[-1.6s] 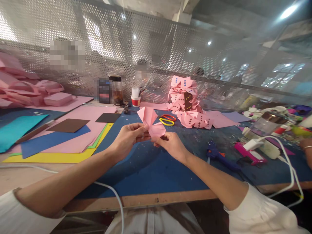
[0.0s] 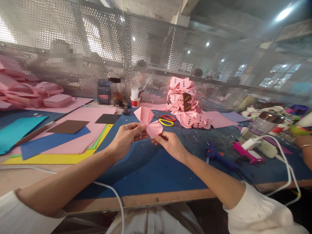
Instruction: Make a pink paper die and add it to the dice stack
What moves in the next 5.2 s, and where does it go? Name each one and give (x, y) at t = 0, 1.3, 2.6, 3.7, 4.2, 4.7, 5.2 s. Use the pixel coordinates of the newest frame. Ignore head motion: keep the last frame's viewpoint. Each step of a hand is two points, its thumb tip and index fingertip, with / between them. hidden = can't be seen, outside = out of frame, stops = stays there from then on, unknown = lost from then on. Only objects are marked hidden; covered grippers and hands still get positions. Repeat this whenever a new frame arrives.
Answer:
notched pink paper cutout: (148, 124) (150, 125) (159, 144) (158, 146) (155, 150) (148, 130) (151, 135)
left hand: (149, 125)/(148, 128) (149, 127)/(149, 131) (157, 137)/(157, 140) (159, 143)/(157, 144) (160, 139)/(155, 143) (153, 133)/(153, 133) (150, 131)/(153, 124)
right hand: (153, 136)/(151, 139) (152, 140)/(152, 144) (161, 132)/(159, 126) (162, 128)/(161, 131) (160, 130)/(156, 132) (161, 129)/(154, 135) (161, 130)/(160, 135)

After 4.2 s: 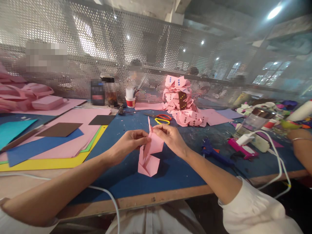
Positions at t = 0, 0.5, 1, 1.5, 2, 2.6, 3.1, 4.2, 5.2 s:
notched pink paper cutout: (150, 150) (142, 130) (146, 135) (153, 133) (151, 132) (151, 131) (149, 130) (148, 128) (147, 127)
left hand: (154, 139)/(150, 143) (147, 132)/(148, 133) (144, 131)/(148, 124) (140, 126)/(143, 126) (138, 125)/(139, 125) (141, 124)/(140, 124) (141, 124)/(140, 126) (138, 121)/(136, 123) (136, 120)/(135, 123)
right hand: (155, 129)/(151, 131) (155, 128)/(148, 135) (155, 130)/(155, 135) (159, 125)/(159, 130) (163, 121)/(158, 130) (158, 128)/(159, 132) (159, 126)/(159, 129) (161, 124)/(163, 126) (161, 125)/(162, 126)

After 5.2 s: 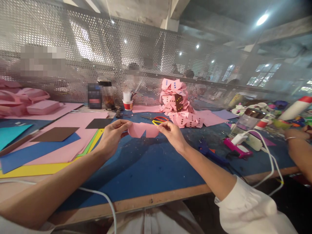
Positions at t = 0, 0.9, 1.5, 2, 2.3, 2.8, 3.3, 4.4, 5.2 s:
notched pink paper cutout: (144, 129) (143, 130) (145, 130) (146, 131) (144, 131) (138, 142) (140, 139) (116, 114) (108, 108)
red and yellow scissors: (158, 120) (158, 120) (158, 120) (158, 120) (158, 120) (158, 120) (158, 120) hidden (119, 144)
left hand: (133, 123)/(132, 125) (133, 123)/(132, 126) (135, 124)/(134, 122) (140, 127)/(139, 123) (138, 129)/(136, 129) (134, 136)/(134, 135) (135, 138)/(135, 140) (108, 115)/(111, 114) (103, 111)/(104, 110)
right hand: (158, 127)/(159, 128) (158, 127)/(159, 129) (159, 127)/(157, 124) (160, 126)/(158, 126) (156, 129)/(155, 129) (150, 139)/(152, 140) (155, 133)/(154, 135) unknown

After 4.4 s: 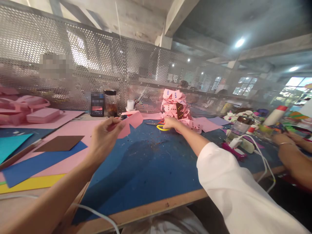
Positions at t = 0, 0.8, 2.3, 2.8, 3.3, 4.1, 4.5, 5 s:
notched pink paper cutout: (130, 122) (125, 116) (137, 160) (138, 162) (139, 164) (140, 135) stops
red and yellow scissors: hidden (134, 150) (132, 156) stops
blue hot glue gun: (213, 142) (213, 142) (215, 144) (218, 127) (209, 122) (175, 132) (173, 138) (171, 140)
left hand: (124, 123)/(124, 122) (121, 119)/(120, 119) (141, 150)/(137, 156) unknown

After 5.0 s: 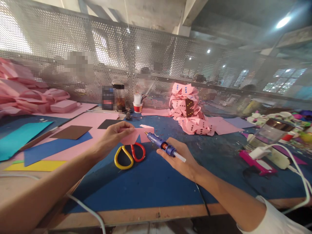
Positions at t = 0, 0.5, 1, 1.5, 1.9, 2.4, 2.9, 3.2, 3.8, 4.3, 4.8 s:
notched pink paper cutout: (139, 134) (139, 134) (139, 134) (140, 134) (139, 134) (138, 133) (131, 125) (133, 127) (135, 130) stops
blue hot glue gun: (162, 144) (162, 144) (162, 144) (162, 144) (162, 145) (168, 136) (177, 128) (178, 129) (176, 134) stops
left hand: (136, 129)/(134, 131) (136, 129)/(134, 131) (136, 129)/(135, 131) (137, 130)/(135, 132) (136, 129)/(135, 132) (136, 129)/(134, 132) (128, 123)/(127, 124) (129, 124)/(129, 125) (131, 127)/(130, 128) stops
right hand: (160, 151)/(168, 154) (160, 151)/(168, 153) (160, 150)/(168, 153) (160, 151)/(169, 153) (161, 150)/(169, 153) (162, 144)/(166, 151) (170, 133)/(172, 140) (173, 136)/(176, 140) (172, 140)/(176, 143) stops

